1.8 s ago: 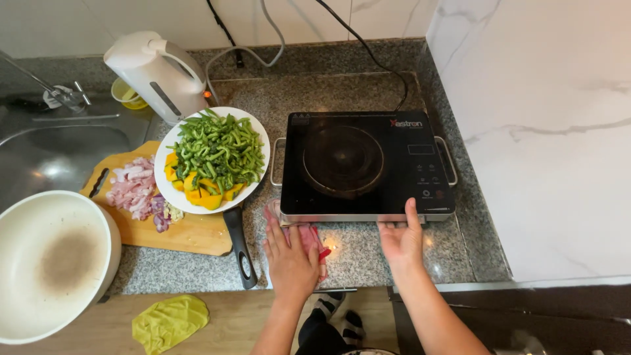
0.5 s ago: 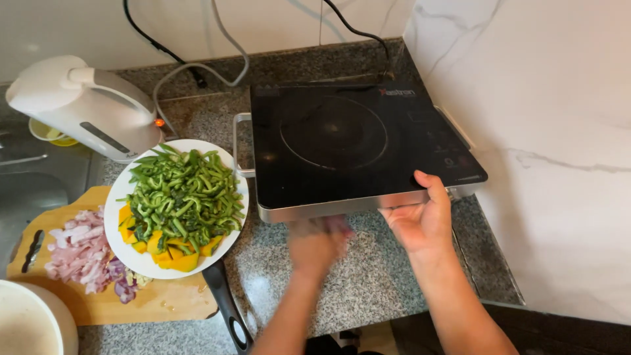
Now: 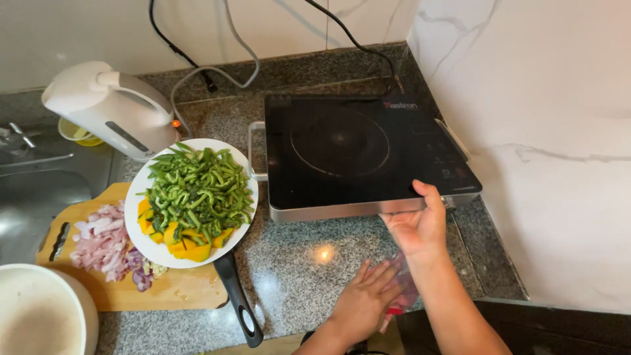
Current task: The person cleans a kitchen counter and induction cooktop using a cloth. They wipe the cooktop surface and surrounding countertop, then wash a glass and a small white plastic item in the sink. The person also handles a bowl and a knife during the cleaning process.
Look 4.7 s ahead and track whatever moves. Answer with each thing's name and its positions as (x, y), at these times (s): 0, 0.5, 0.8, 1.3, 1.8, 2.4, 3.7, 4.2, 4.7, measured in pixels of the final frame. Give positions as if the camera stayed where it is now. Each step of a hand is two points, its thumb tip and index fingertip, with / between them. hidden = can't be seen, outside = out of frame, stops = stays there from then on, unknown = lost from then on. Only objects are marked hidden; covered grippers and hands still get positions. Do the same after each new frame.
black induction cooktop: (363, 153) (361, 166) (362, 189) (368, 249) (381, 280) (378, 257) stops
pink patterned cloth: (396, 286) (387, 282) (340, 306) (317, 141) (346, 171) (367, 171) (317, 137) (386, 158) (386, 103)
left hand: (386, 310)/(402, 279) (382, 301)/(386, 285) (325, 298)/(342, 293) (306, 150)/(316, 139) (346, 177)/(357, 162) (366, 189)/(383, 158) (335, 129)/(316, 118) (381, 142)/(374, 129) (397, 105)/(386, 78)
right hand: (417, 187)/(404, 180) (411, 200)/(398, 196) (412, 226)/(402, 232) (424, 292)/(404, 282) (456, 341)/(423, 338) (447, 354)/outside (352, 203)/(364, 159) (352, 156)/(360, 145) (374, 149)/(369, 141)

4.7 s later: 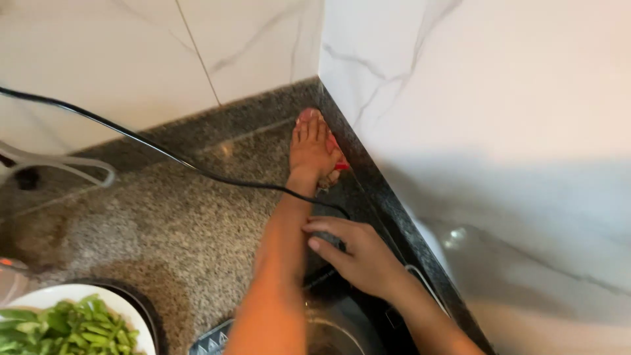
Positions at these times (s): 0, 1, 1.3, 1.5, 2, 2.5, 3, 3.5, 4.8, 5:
black induction cooktop: (340, 320) (340, 320) (340, 320) (340, 320) (340, 320) (340, 320) (340, 320) (340, 320) (294, 336) (284, 304)
pink patterned cloth: (323, 148) (248, 225) (345, 232) (240, 212) (342, 228) (342, 216) (203, 207) (264, 247) outside outside
left hand: (336, 149)/(320, 121) (270, 225)/(246, 209) (341, 278)/(335, 230) (262, 231)/(249, 208) (337, 265)/(335, 246) (330, 253)/(333, 231) (224, 198)/(186, 193) (240, 228)/(250, 225) outside outside
right hand: (315, 246)/(307, 229) (297, 253)/(294, 246) (316, 253)/(310, 245) (342, 249)/(332, 240) (348, 262)/(351, 255) (347, 257)/(351, 244) (337, 257)/(348, 240) (342, 252)/(345, 235) outside outside

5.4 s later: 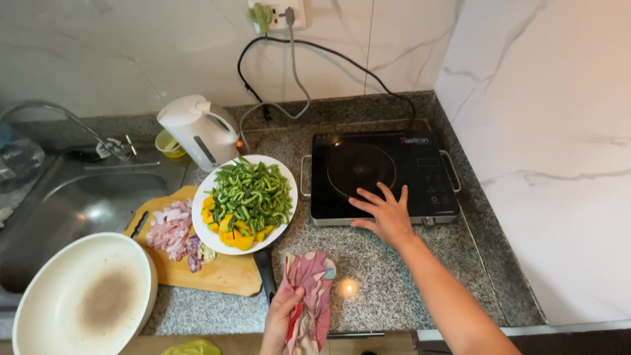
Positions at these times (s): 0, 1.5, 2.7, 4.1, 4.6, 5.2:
pink patterned cloth: (309, 296) (353, 217) (324, 210) (371, 257) (438, 211) (411, 189)
left hand: (304, 292)/(300, 263) (347, 228)/(354, 218) (327, 222)/(323, 206) (357, 243)/(359, 223) (429, 219)/(434, 213) (409, 186)/(416, 182)
right hand: (353, 229)/(352, 201) (386, 246)/(387, 220) (388, 247)/(393, 220) (393, 243)/(397, 215) (422, 252)/(446, 222) (425, 253)/(446, 223)

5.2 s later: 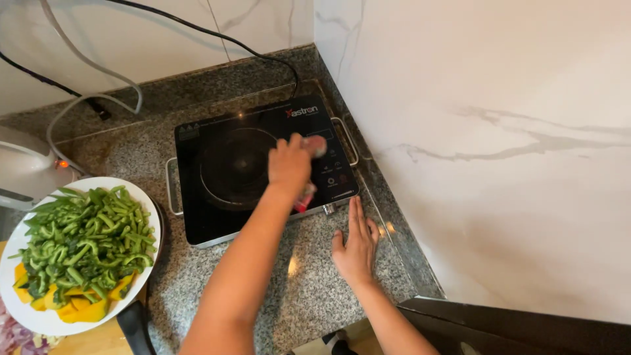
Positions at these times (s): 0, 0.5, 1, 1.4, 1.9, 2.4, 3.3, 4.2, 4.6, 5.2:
pink patterned cloth: (309, 168) (339, 175) (344, 193) (328, 137) (239, 146) (223, 173) (227, 163) (235, 162) (234, 162) (227, 163)
left hand: (306, 165)/(313, 157) (342, 168)/(350, 166) (352, 181)/(365, 173) (321, 114)/(318, 100) (222, 129)/(214, 122) (210, 161)/(210, 145) (212, 149)/(212, 134) (219, 146)/(222, 131) (216, 150)/(211, 145) (214, 148)/(215, 136)
right hand: (338, 235)/(351, 199) (340, 230)/(353, 197) (342, 225)/(356, 188) (343, 223)/(352, 186) (345, 226)/(355, 189) (342, 227)/(352, 190) (279, 212)/(269, 189) (257, 194)/(264, 166) stops

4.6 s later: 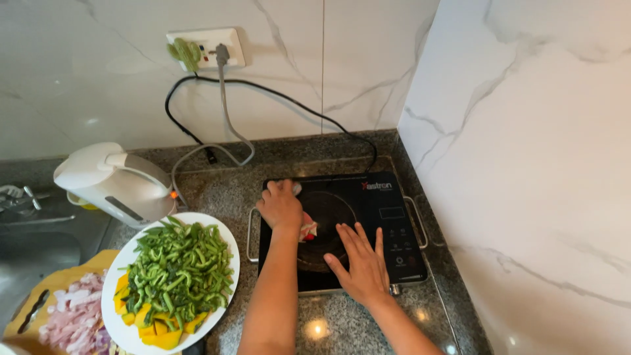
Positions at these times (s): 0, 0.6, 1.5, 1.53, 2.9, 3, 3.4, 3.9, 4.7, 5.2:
pink patterned cloth: (302, 212) (296, 211) (311, 244) (314, 254) (260, 348) (305, 339) outside outside outside outside
left hand: (288, 197)/(286, 191) (288, 195)/(291, 184) (304, 226)/(305, 211) (307, 234)/(308, 217) outside/(275, 329) outside/(320, 322) outside/(378, 353) outside outside outside
right hand: (327, 258)/(339, 228) (325, 259)/(339, 228) (325, 260)/(340, 228) (325, 260)/(340, 228) outside outside outside (307, 270)/(306, 269) (307, 278)/(307, 279) (307, 289)/(306, 290)

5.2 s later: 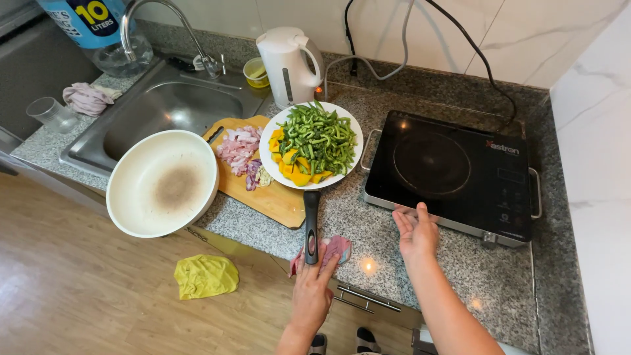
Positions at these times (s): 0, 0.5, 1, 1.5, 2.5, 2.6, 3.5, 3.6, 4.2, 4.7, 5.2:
pink patterned cloth: (325, 252) (344, 259) (276, 238) (285, 222) (349, 264) (354, 279) (266, 235) (241, 232) (99, 244) (92, 154) (52, 137)
left hand: (323, 286)/(336, 255) (335, 278)/(356, 259) (271, 250)/(285, 228) (285, 237)/(299, 223) (376, 288)/(367, 276) (402, 290)/(397, 275) (275, 254)/(279, 229) (253, 245)/(255, 223) (91, 223)/(86, 219) (95, 159)/(105, 146) (70, 138)/(79, 127)
right hand: (424, 205)/(420, 207) (414, 221)/(409, 220) (345, 236)/(339, 238) (333, 221)/(328, 222) (370, 243)/(365, 239) (385, 242)/(378, 239) (294, 280)/(290, 277) (274, 273)/(271, 270) (133, 237)/(142, 256) (61, 180)/(70, 180) (58, 147)/(68, 148)

